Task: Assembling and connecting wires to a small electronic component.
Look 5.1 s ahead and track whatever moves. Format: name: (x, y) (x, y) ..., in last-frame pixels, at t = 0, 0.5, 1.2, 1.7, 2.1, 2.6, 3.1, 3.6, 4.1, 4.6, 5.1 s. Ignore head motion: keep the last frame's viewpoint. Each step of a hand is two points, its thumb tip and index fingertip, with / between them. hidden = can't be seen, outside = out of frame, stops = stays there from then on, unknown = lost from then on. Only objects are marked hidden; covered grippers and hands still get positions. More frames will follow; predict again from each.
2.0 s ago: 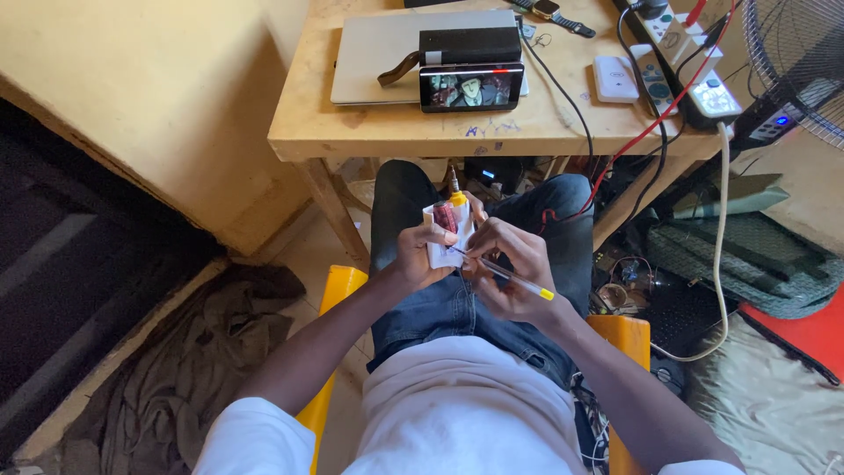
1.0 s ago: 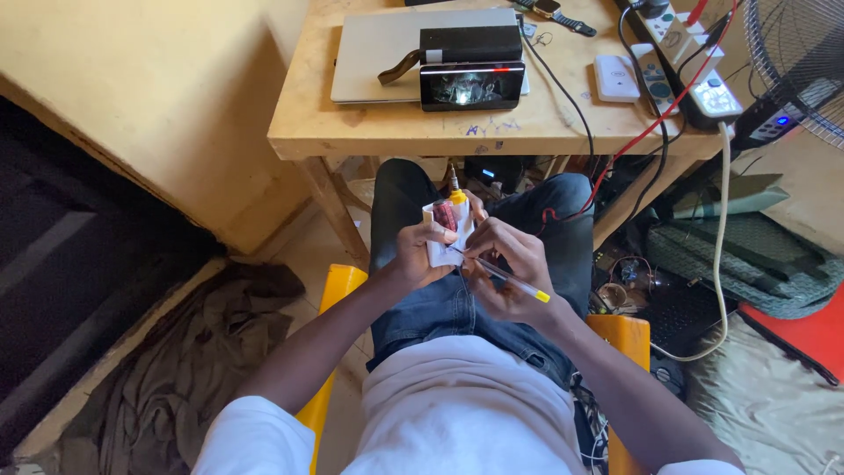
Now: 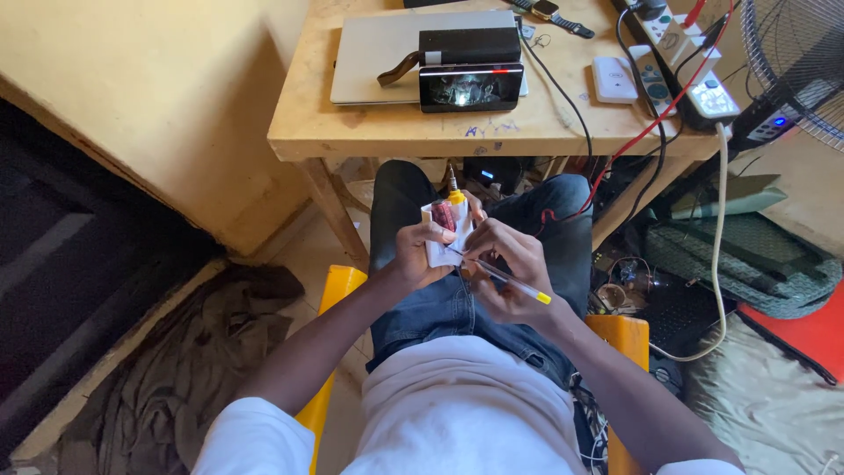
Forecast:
yellow soldering iron bundled with white paper and red wire: (446, 228) (446, 227) (446, 227) (446, 228) (449, 227) (446, 222) (425, 211) stops
clear pen with yellow end: (501, 274) (499, 276) (497, 276) (496, 275) (543, 238) (490, 225) stops
left hand: (452, 240)/(473, 208) (455, 235)/(471, 205) (453, 239)/(474, 209) (453, 239)/(472, 206) (453, 244)/(480, 209) (454, 233)/(486, 196) (433, 224)/(470, 186) stops
right hand: (464, 268)/(462, 264) (462, 267)/(460, 264) (461, 271)/(461, 265) (461, 265)/(462, 262) (505, 225)/(498, 222) (496, 243)/(518, 250) (526, 333)/(525, 321) (527, 349)/(517, 334) (514, 330)/(521, 320) (514, 327)/(512, 317) (513, 345)/(516, 343)

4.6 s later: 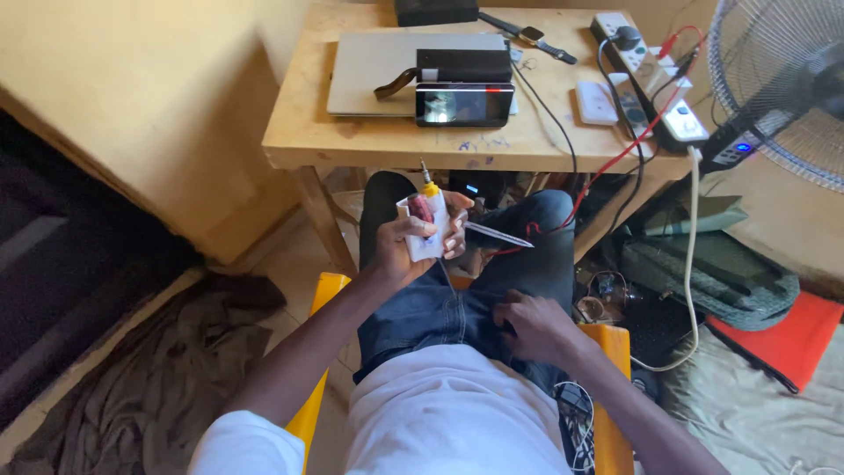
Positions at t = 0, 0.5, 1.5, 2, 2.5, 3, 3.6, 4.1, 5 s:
yellow soldering iron bundled with white paper and red wire: (425, 222) (422, 223) (413, 214) (426, 220) (431, 227) (435, 230) (436, 230) (442, 237) (444, 237)
clear pen with yellow end: (489, 232) (489, 232) (472, 244) (495, 238) (498, 243) (508, 267) stops
left hand: (430, 235)/(467, 199) (429, 236)/(465, 199) (421, 220)/(451, 190) (434, 222)/(461, 199) (442, 231)/(467, 207) (445, 236)/(470, 212) (446, 237)/(471, 213) (451, 241)/(476, 217) (451, 245)/(480, 218)
right hand: (504, 337)/(502, 327) (504, 354)/(507, 352) (473, 267)/(485, 275) (468, 259)/(469, 253) (473, 257)/(469, 256) (469, 263)/(474, 260) (473, 265)/(474, 261) (471, 264)/(477, 265) (469, 266)/(472, 258)

